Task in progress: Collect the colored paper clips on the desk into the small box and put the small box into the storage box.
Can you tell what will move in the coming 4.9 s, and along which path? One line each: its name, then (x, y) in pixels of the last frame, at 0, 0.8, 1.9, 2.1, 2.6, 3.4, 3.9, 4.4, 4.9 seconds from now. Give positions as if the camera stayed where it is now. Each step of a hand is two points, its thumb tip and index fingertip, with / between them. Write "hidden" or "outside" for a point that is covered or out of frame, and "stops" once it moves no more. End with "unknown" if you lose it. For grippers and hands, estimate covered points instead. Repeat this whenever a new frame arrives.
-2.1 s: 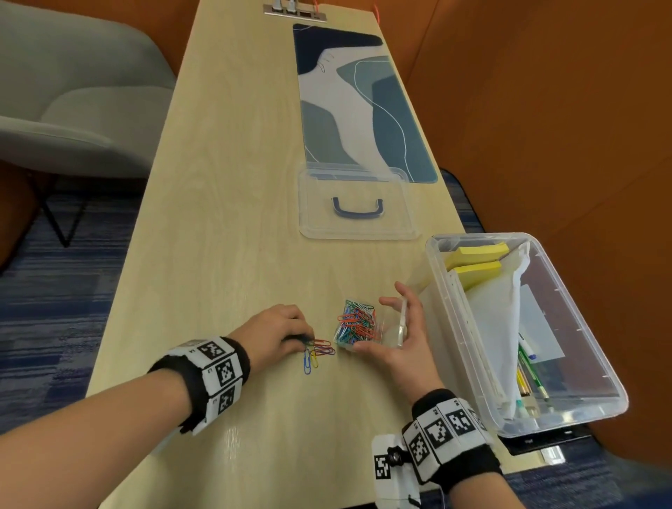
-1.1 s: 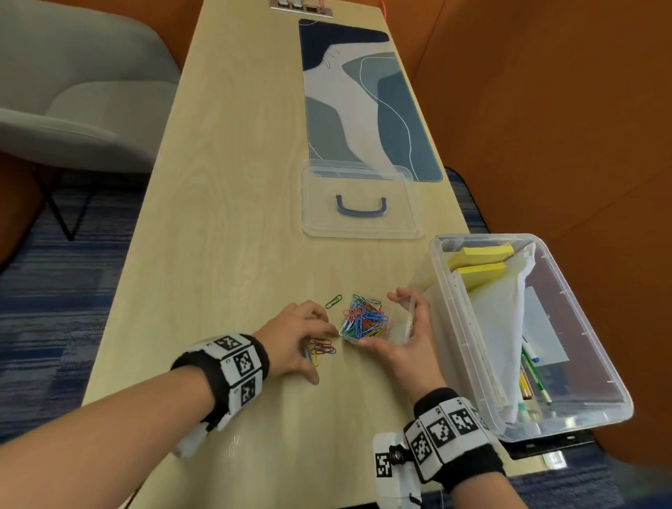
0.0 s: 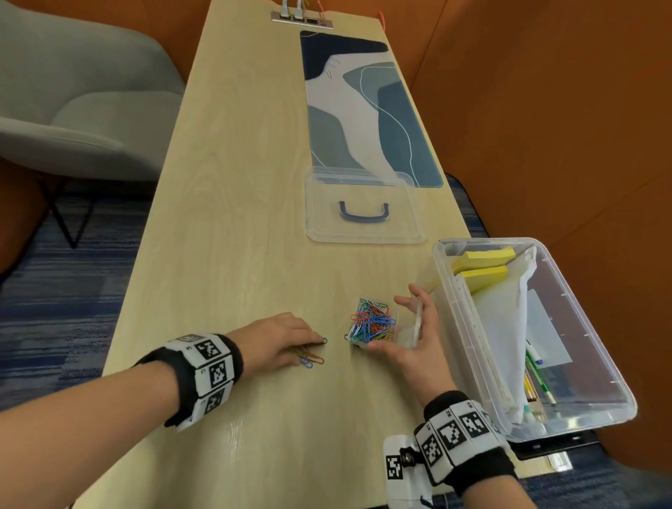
small clear paper clip box: (378, 325) (383, 313) (373, 318) (370, 318) (357, 321) (311, 298) (318, 267) (322, 256) (347, 245)
bunch of colored paper clips: (310, 357) (372, 301) (366, 310) (362, 312) (350, 314) (301, 295) hidden hidden hidden
left hand: (311, 356)/(326, 336) (382, 292)/(383, 275) (302, 332)/(312, 329) (298, 328)/(307, 323) (294, 308)/(297, 300) (291, 262)/(302, 258) (309, 254)/(311, 221) (316, 225)/(313, 204) (344, 210)/(352, 205)
right hand: (363, 349)/(404, 287) (364, 329)/(403, 279) (358, 339)/(395, 289) (353, 341)/(391, 291) (344, 348)/(380, 284) (295, 326)/(329, 259) (281, 314)/(308, 233) (278, 300)/(313, 216) (356, 228)/(358, 203)

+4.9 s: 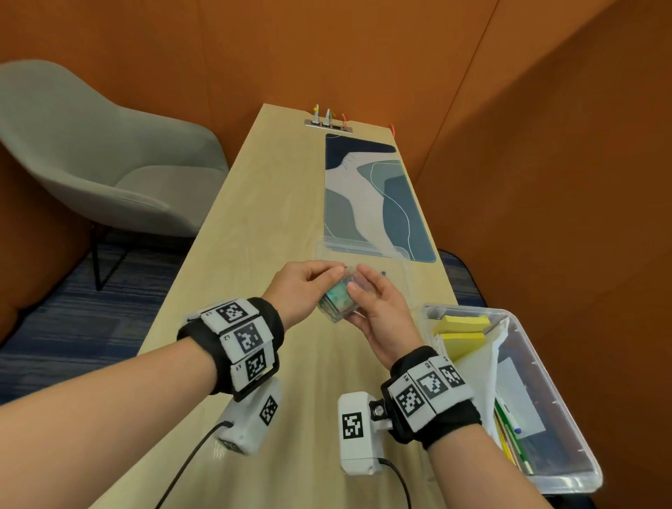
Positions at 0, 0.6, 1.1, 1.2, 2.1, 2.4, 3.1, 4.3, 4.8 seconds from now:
small clear paper clip box: (341, 297) (383, 291) (429, 286) (432, 286) (471, 296) (480, 297) (478, 301) (482, 296) (501, 320)
left hand: (340, 268)/(348, 266) (376, 242)/(374, 273) (410, 275)/(421, 263) (415, 274)/(426, 265) (474, 274)/(478, 277) (486, 269)/(490, 276) (482, 280)/(485, 283) (486, 270)/(482, 268) (526, 300)/(517, 299)
right hand: (349, 284)/(354, 266) (390, 272)/(383, 263) (440, 263)/(414, 263) (443, 265)/(419, 266) (478, 260)/(456, 266) (489, 258)/(467, 267) (494, 264)/(457, 275) (493, 251)/(483, 273) (513, 266)/(484, 284)

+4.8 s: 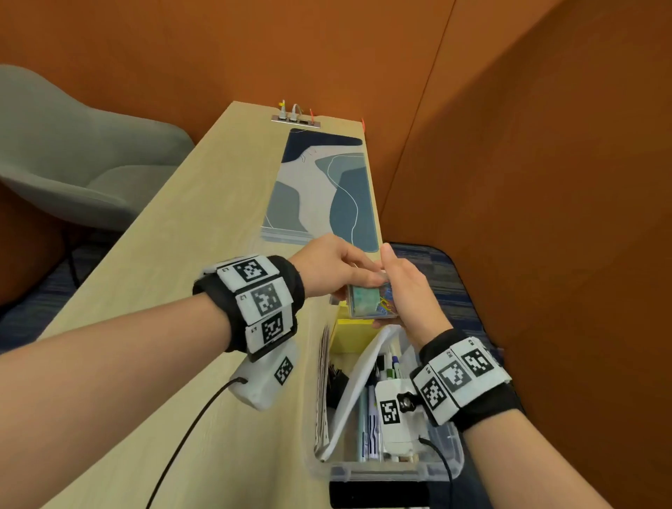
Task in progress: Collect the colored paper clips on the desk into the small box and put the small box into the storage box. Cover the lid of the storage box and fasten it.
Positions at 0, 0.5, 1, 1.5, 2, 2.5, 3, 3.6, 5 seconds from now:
small clear paper clip box: (371, 300) (355, 330) (344, 350) (344, 350) (344, 350) (344, 350) hidden hidden hidden
clear lid with dark handle: (289, 246) (289, 246) (289, 246) (289, 246) (312, 278) (340, 319) (377, 372) (361, 366) (285, 295)
clear plastic storage box: (380, 394) (380, 394) (380, 394) (380, 394) (380, 394) (380, 394) (380, 394) (360, 379) (286, 317)

